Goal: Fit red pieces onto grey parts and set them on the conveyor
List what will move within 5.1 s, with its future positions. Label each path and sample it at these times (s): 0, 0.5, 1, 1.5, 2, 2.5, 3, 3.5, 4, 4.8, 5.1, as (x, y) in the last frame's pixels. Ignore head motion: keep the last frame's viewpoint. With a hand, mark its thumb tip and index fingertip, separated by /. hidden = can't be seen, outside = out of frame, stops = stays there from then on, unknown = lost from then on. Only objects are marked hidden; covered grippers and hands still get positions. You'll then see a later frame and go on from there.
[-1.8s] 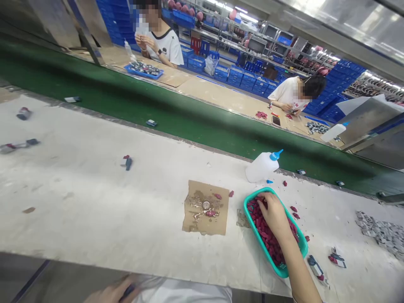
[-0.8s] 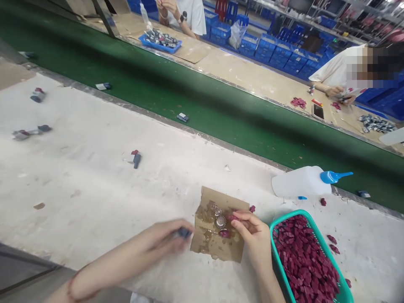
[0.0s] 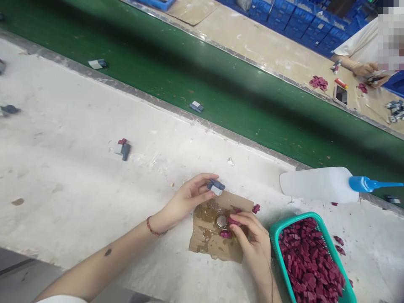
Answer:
grey and white plastic part: (216, 187) (216, 195) (215, 198) (217, 215) (218, 217) (230, 169) (289, 165) (337, 163) stops
grey and white plastic part: (196, 107) (196, 107) (196, 107) (196, 107) (196, 107) (196, 107) (196, 107) (277, 140) (208, 188) (205, 218) (205, 217)
small red plastic piece: (234, 221) (222, 223) (235, 221) (228, 216) (224, 219) (237, 167) (290, 162) (333, 158) stops
small red plastic piece: hidden hidden hidden hidden hidden hidden hidden (246, 239) (222, 224) (224, 221) (221, 216)
left hand: (218, 192)/(218, 179) (222, 204)/(225, 189) (216, 198)/(228, 197) (220, 212)/(215, 225) (221, 216)/(209, 227) (223, 172)/(225, 165) (246, 133)/(251, 121) (261, 139)/(268, 142) (218, 191)/(216, 189) (214, 213)/(208, 208) (215, 216)/(204, 210)
right hand: (232, 222)/(228, 220) (227, 227)/(216, 223) (233, 223)/(230, 221) (230, 218)/(227, 216) (226, 221)/(218, 218) (300, 238)/(293, 233) (307, 238)/(299, 233) (242, 236)/(237, 231) (223, 225)/(219, 231) (231, 219)/(228, 221) (228, 215)/(226, 217)

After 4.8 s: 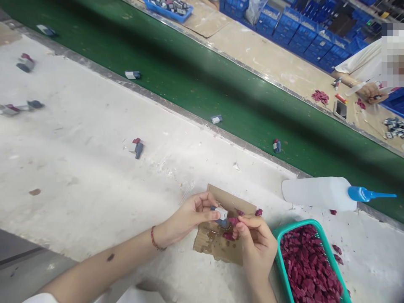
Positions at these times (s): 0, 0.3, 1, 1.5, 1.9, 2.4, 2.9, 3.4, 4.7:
grey and white plastic part: (221, 216) (220, 216) (228, 217) (257, 136) (362, 183) stops
grey and white plastic part: (217, 120) (217, 120) (217, 120) (217, 120) (242, 135) (274, 155) (224, 192) (211, 203) (219, 220)
small red plastic piece: (234, 221) (231, 217) (234, 219) (255, 135) (265, 137) stops
small red plastic piece: hidden hidden hidden hidden hidden (310, 254) (242, 229) (226, 223) (231, 222)
left hand: (223, 214)/(215, 209) (223, 217)/(212, 211) (228, 222)/(219, 211) (230, 132)/(229, 127) (258, 151)/(263, 146) (264, 152)/(269, 149) (224, 189)/(223, 184) (220, 204)/(220, 192) (221, 224)/(231, 214)
right hand: (238, 221)/(234, 223) (235, 216)/(232, 219) (231, 220)/(227, 223) (293, 243)/(285, 237) (293, 242)/(290, 242) (304, 250)/(291, 239) (236, 223)/(238, 236) (227, 218)/(230, 232) (237, 212)/(239, 229)

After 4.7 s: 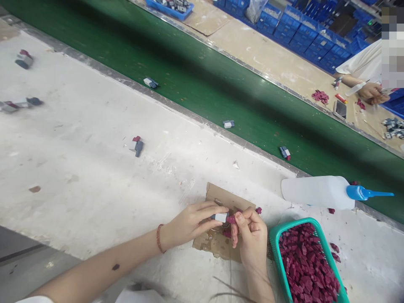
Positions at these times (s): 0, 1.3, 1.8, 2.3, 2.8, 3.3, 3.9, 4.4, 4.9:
grey and white plastic part: (219, 217) (248, 134) (269, 140) stops
grey and white plastic part: (229, 124) (229, 124) (275, 151) (258, 180) (220, 200) (221, 207) (221, 212) (229, 219) (237, 162)
small red plastic piece: (231, 220) (260, 135) (276, 143) stops
small red plastic piece: hidden hidden hidden (267, 244) (229, 222) (235, 224) (230, 213) (227, 218) (233, 159)
left hand: (221, 222)/(231, 213) (232, 133)/(235, 127) (265, 152)/(270, 148) (253, 169)/(248, 169) (223, 204)/(223, 195) (222, 212)/(224, 208) (220, 215)/(231, 211) (219, 220)/(232, 213) (228, 162)/(227, 158)
right hand: (237, 210)/(238, 227) (301, 257)/(294, 250) (303, 248)/(295, 249) (268, 235)/(262, 241) (230, 218)/(227, 234) (236, 216)/(235, 230) (235, 207)/(233, 221) (232, 211)/(227, 224) (299, 243)/(291, 238)

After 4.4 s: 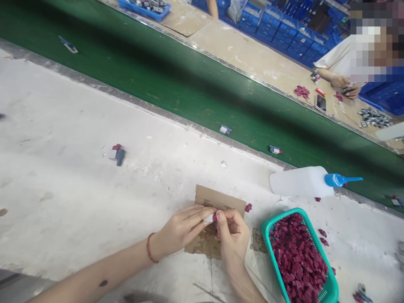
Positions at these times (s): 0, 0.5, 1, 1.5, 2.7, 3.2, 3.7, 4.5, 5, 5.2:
grey and white plastic part: (208, 218) (213, 160) (315, 165) stops
grey and white plastic part: (225, 130) (225, 130) (248, 141) (244, 158) (205, 207) (206, 209) (204, 213) (240, 125) stops
grey and white plastic part: (68, 45) (68, 45) (68, 45) (68, 45) (68, 45) (68, 45) (68, 45) (68, 45) (190, 102) (187, 105)
small red plastic piece: (215, 217) (214, 157) (254, 156) (287, 156) stops
small red plastic piece: hidden hidden (302, 241) (253, 245) (220, 214) (213, 212) (210, 217) (251, 128) stops
left hand: (208, 220)/(220, 212) (213, 162)/(213, 157) (244, 144)/(249, 139) (239, 152)/(244, 153) (212, 210)/(217, 209) (213, 209)/(219, 210) (215, 213)/(219, 213) (203, 115)/(210, 107) (187, 106)/(189, 101) (179, 98)/(186, 102)
right hand: (219, 210)/(216, 223) (287, 232)/(281, 229) (291, 231)/(285, 229) (244, 224)/(244, 239) (233, 206)/(232, 219) (223, 207)/(218, 216) (219, 212)/(213, 221) (289, 239)/(281, 230) (282, 231)/(274, 228) (295, 234)/(286, 228)

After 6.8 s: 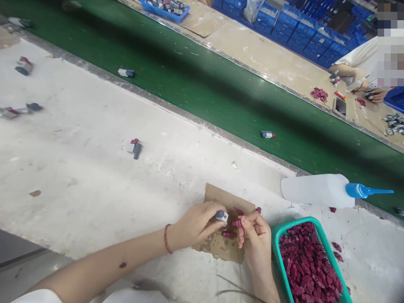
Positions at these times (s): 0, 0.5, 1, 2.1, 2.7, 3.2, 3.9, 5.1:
grey and white plastic part: (222, 216) (224, 222) (219, 220) (231, 232) (244, 181) (268, 146) stops
grey and white plastic part: (126, 73) (126, 73) (126, 73) (126, 73) (126, 73) (126, 73) (203, 112) (210, 200)
small red plastic piece: (237, 224) (234, 225) (232, 223) (238, 232) (251, 178) (274, 149) stops
small red plastic piece: hidden hidden hidden hidden hidden (303, 239) (250, 238) (226, 222)
left hand: (225, 220)/(226, 219) (225, 224)/(225, 223) (226, 224)/(222, 218) (228, 231)/(229, 222) (230, 175)/(234, 166) (222, 132)/(225, 117) (202, 115)/(204, 111) (217, 204)/(215, 194)
right hand: (242, 216)/(242, 228) (239, 219)/(235, 224) (237, 220)/(231, 218) (231, 224)/(226, 227) (301, 247)/(292, 238) (310, 247)/(299, 235) (252, 244)/(245, 233) (228, 229)/(220, 232)

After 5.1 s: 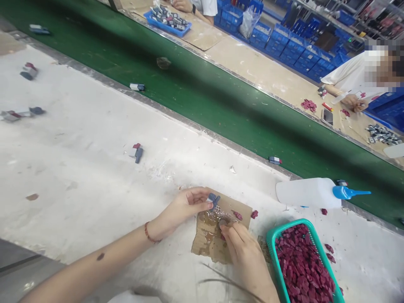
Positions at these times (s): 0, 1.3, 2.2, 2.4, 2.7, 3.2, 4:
grey and white plastic part: (213, 200) (217, 221) (216, 225) (218, 229) (220, 172) (232, 136) (232, 136)
grey and white plastic part: (137, 87) (137, 87) (137, 87) (137, 87) (137, 87) (170, 107) (207, 129)
small red plastic piece: (224, 225) (224, 220) (224, 226) (227, 235) (227, 172) (235, 142) (235, 142)
left hand: (217, 206)/(214, 197) (220, 214)/(208, 228) (222, 225)/(218, 234) (224, 230)/(223, 234) (225, 175)/(227, 172) (216, 132)/(218, 122) (207, 136)/(205, 128)
right hand: (227, 231)/(218, 235) (230, 224)/(225, 229) (227, 226)/(224, 231) (243, 236)/(236, 235) (282, 244)/(277, 241) (282, 242)/(281, 242) (234, 218)/(231, 227)

